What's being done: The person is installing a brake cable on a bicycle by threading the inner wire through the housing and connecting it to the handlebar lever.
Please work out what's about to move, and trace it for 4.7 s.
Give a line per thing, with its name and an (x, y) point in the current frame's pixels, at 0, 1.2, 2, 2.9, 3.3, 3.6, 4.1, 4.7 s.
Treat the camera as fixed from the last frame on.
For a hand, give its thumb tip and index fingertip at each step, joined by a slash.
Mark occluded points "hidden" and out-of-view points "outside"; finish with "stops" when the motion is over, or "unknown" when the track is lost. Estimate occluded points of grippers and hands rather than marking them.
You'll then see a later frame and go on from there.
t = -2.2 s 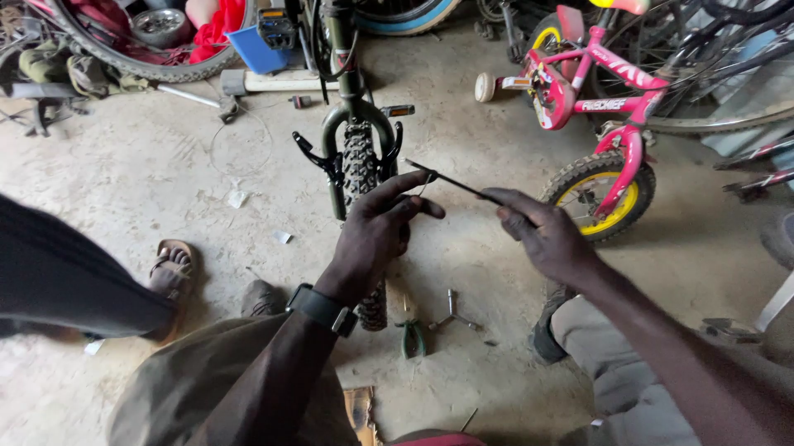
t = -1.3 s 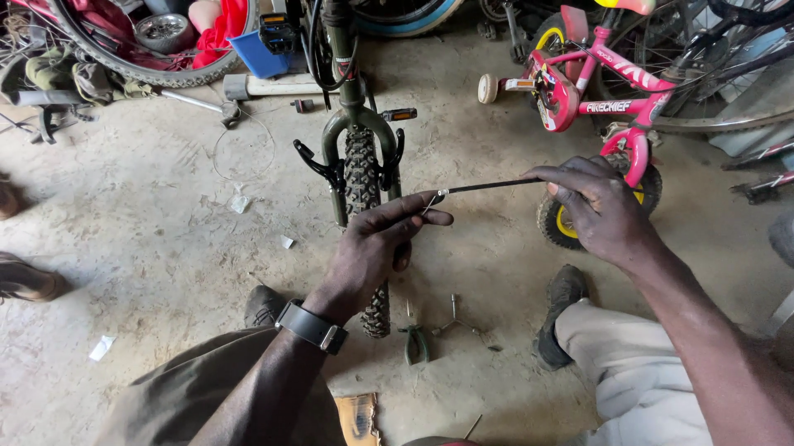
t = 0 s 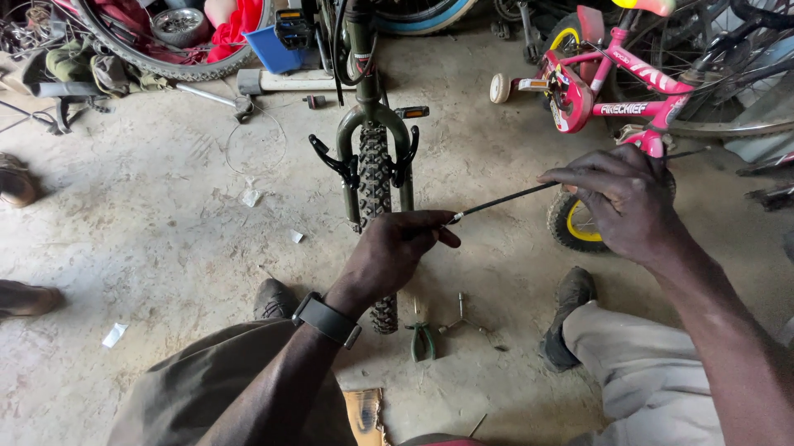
black brake cable housing: (552, 185) (540, 193) (556, 189) (555, 193) (554, 191) (554, 189) (576, 175) (590, 172)
thin steel inner brake wire: (437, 227) (411, 236) (411, 240) (418, 234) (416, 233) (423, 231) (425, 210) (419, 214)
left hand: (429, 234)/(453, 219) (431, 228)/(446, 216) (422, 239)/(452, 234) (440, 248)/(441, 252) (434, 241)/(454, 244) (441, 242)/(458, 243) (437, 217)/(454, 203) (428, 232)/(443, 228)
right hand: (583, 197)/(546, 180) (551, 202)/(549, 191) (551, 203)/(547, 190) (539, 200)/(532, 194) (538, 198)/(532, 192) (540, 193)/(531, 191) (559, 180)/(547, 173) (541, 181)/(538, 185)

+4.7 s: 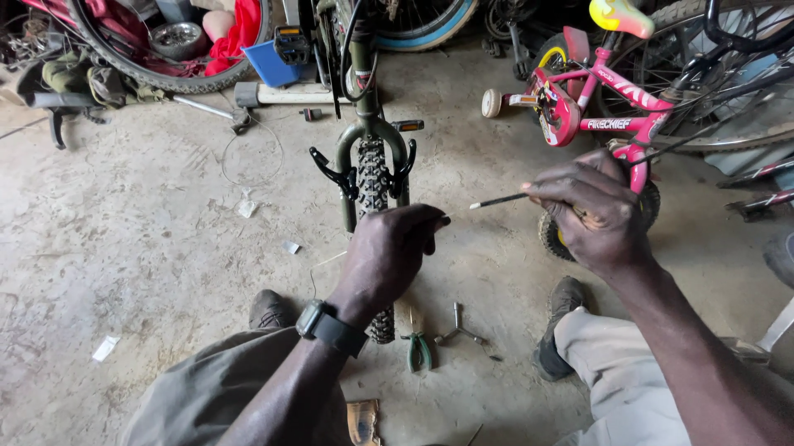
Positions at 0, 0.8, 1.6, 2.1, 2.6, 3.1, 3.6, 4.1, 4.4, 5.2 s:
black brake cable housing: (577, 182) (574, 183) (560, 190) (525, 146) (535, 151) (552, 210) (564, 200) (592, 205) (568, 223) (576, 198)
thin steel inner brake wire: (416, 223) (415, 221) (420, 226) (404, 213) (411, 209) (438, 222) (441, 227) (451, 221) (448, 236) (443, 231)
left hand: (424, 241)/(439, 237) (419, 228)/(439, 222) (439, 230)/(449, 222) (423, 206)/(431, 212) (426, 198)/(435, 205) (456, 216)/(460, 228) (446, 239)/(459, 237) (449, 244)/(446, 244) (454, 251)/(466, 245) (461, 231)/(462, 243)
right hand: (531, 191)/(528, 195) (537, 199)/(533, 199) (516, 210)/(513, 205) (431, 359)/(435, 383) (332, 397)/(335, 394) (487, 211)/(480, 202) (507, 213)/(501, 211) (510, 213)/(503, 211) (492, 226)/(486, 224) (483, 221)/(479, 217)

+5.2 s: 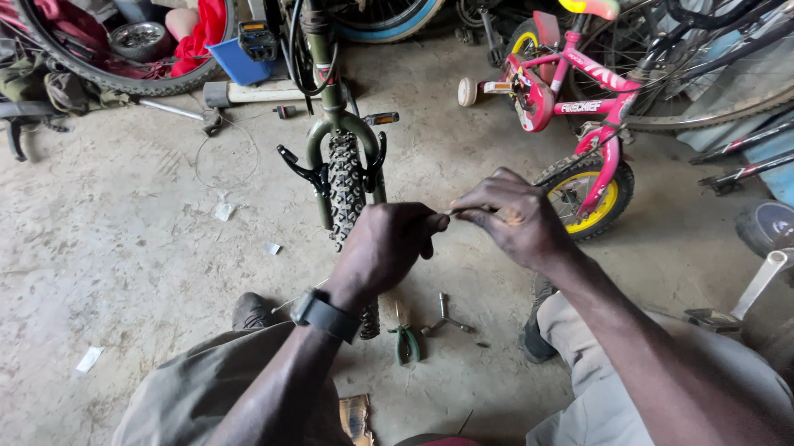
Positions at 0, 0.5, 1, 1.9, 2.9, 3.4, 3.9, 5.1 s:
black brake cable housing: (546, 183) (536, 214) (519, 220) (510, 230) (455, 256) (452, 266) (437, 271) (404, 238)
thin steel inner brake wire: (419, 223) (387, 221) (388, 194) (435, 143) (391, 175) (392, 170) (376, 155) (429, 114)
left hand: (436, 223)/(439, 234) (424, 216)/(424, 223) (413, 200)/(432, 187) (429, 174)/(433, 168) (392, 150)/(401, 143) (384, 139)/(393, 126) (365, 122)/(370, 103) (420, 159)/(416, 111)
right hand: (458, 211)/(454, 208) (460, 215)/(447, 212) (461, 203)/(447, 204) (473, 179)/(459, 185) (420, 205)/(418, 200) (417, 202)/(419, 196) (408, 202)/(409, 196) (428, 124)/(428, 119)

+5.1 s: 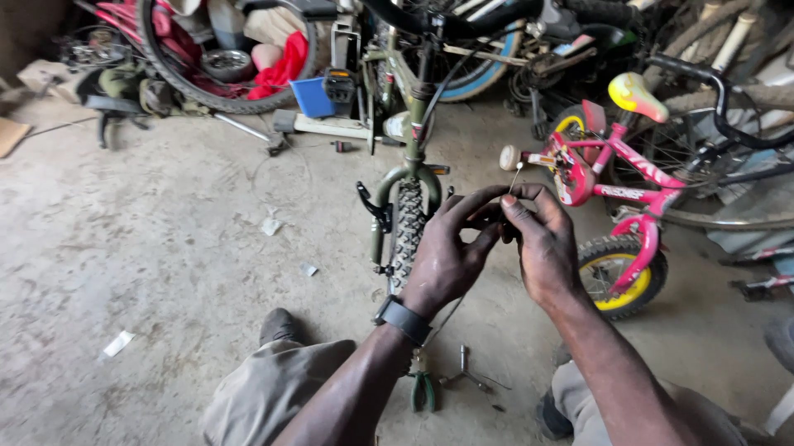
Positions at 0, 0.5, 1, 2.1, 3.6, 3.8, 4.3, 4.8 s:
black brake cable housing: (466, 291) (475, 248) (460, 223) (432, 152) (420, 124) (418, 123) (411, 125) (416, 121)
thin steel inner brake wire: (512, 186) (506, 95) (504, 82) (400, 18) (400, 10) (387, 10) (382, 13) (371, 5)
olive green bicycle: (416, 142) (416, 142) (416, 142) (416, 142) (423, 126) (420, 131) (416, 135) (418, 128)
left hand: (498, 224)/(504, 182) (494, 159)/(499, 88) (487, 137)/(495, 77) (385, 36)/(375, 21) (346, 11)/(353, 28) (341, 17)/(339, 28) stops
right hand: (508, 193)/(506, 188) (501, 108)/(498, 112) (497, 95)/(497, 99) (410, 39)/(404, 12) (369, 13)/(370, 14) outside/(372, 31) (363, 6)/(370, 17) outside/(359, 21)

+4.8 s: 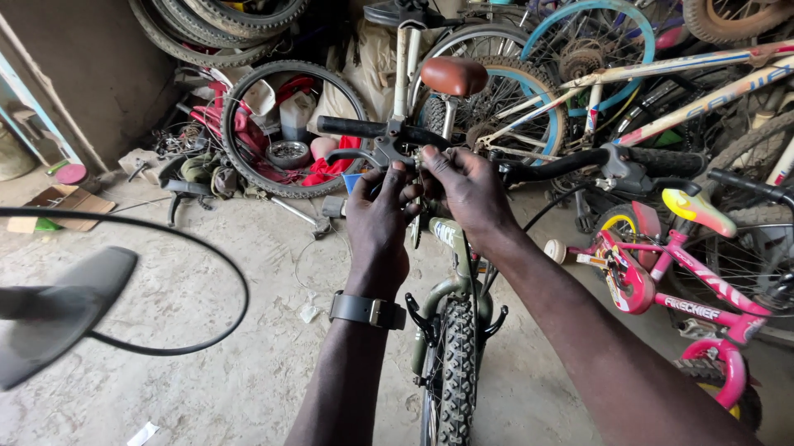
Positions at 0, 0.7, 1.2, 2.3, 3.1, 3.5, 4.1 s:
thin steel inner brake wire: (428, 155) (422, 159) (425, 155) (447, 154) stops
right hand: (415, 149)/(416, 167) (419, 154)/(424, 169) (415, 156)/(420, 166) (424, 164)/(428, 159) (425, 153)/(430, 162) (422, 167)/(427, 159) (427, 164)/(431, 159)

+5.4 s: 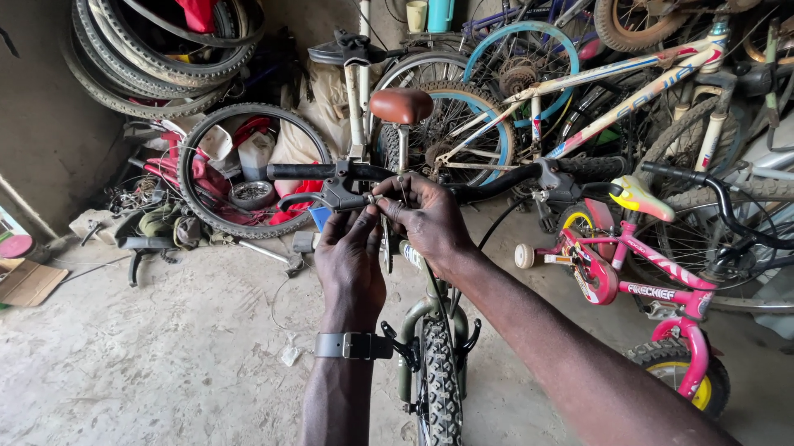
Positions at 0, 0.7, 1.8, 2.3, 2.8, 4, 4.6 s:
black brake cable housing: (434, 285) (437, 285) (447, 277) (436, 283) (423, 283) (398, 300) (375, 319)
thin steel inner brake wire: (401, 190) (402, 189) (404, 192) (361, 218) (355, 214) (336, 215) (333, 218)
olive green bicycle: (437, 280) (439, 279) (436, 277) (435, 283) (432, 280) (439, 257) (443, 263)
left hand: (377, 201)/(356, 202) (379, 201)/(357, 200) (333, 229)/(327, 212) (341, 236)/(314, 191) (321, 234)/(312, 199) (291, 188)/(329, 182) (310, 184)/(332, 188)
right hand: (375, 201)/(378, 191) (386, 198)/(385, 192) (410, 199)/(398, 185) (377, 221)/(370, 214) (365, 220)/(361, 212) (342, 220)/(343, 224) (343, 223)/(336, 215)

